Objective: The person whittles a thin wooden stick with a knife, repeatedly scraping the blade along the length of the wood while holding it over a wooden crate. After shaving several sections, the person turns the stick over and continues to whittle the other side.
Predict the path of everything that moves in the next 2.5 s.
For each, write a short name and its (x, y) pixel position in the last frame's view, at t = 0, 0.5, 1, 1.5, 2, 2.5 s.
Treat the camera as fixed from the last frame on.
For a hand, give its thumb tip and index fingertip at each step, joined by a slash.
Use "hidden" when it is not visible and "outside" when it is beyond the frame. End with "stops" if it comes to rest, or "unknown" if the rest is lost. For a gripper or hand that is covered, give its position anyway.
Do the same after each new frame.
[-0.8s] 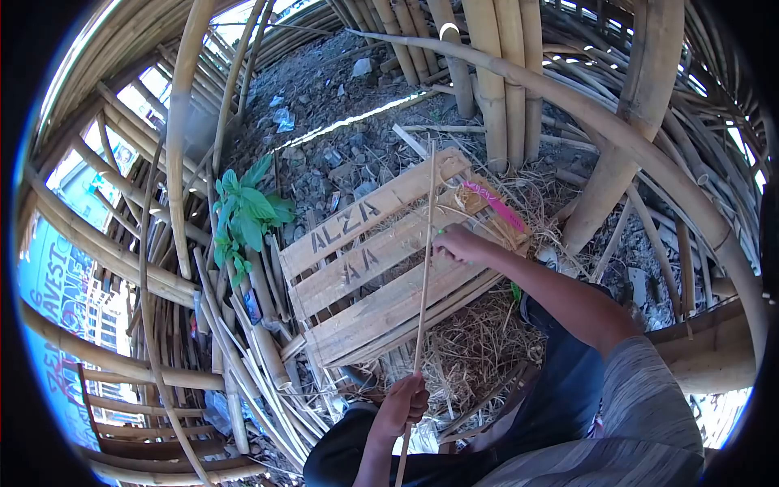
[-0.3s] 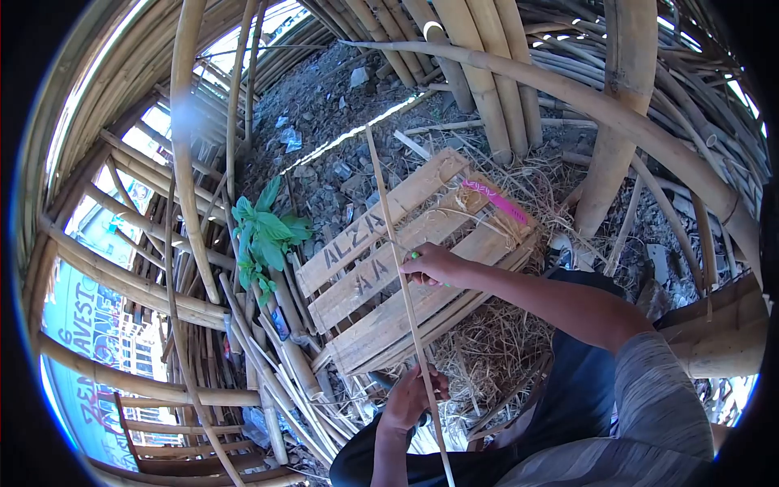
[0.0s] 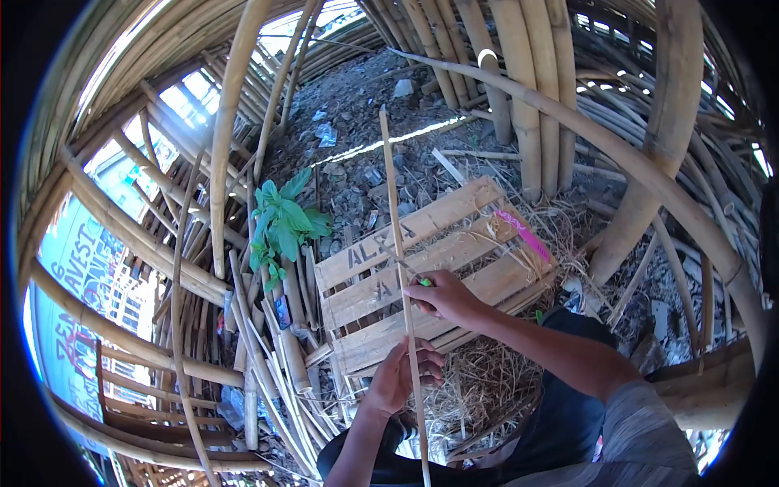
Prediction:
thin wooden stick: (405, 298) (390, 286) (386, 288) (408, 309) (436, 353) (435, 358)
green-handled knife: (416, 276) (398, 283) (410, 296) (416, 318) (446, 328) (432, 347)
left hand: (402, 338)/(431, 349) (384, 343)/(412, 350) (391, 336)/(399, 350) (413, 346)/(418, 366) (437, 378)/(439, 397) (435, 379)/(438, 398)
right hand: (408, 291)/(415, 303) (397, 305)/(401, 311) (407, 311)/(420, 311) (431, 332)/(448, 328) (461, 338)/(473, 335) (451, 353)/(464, 350)

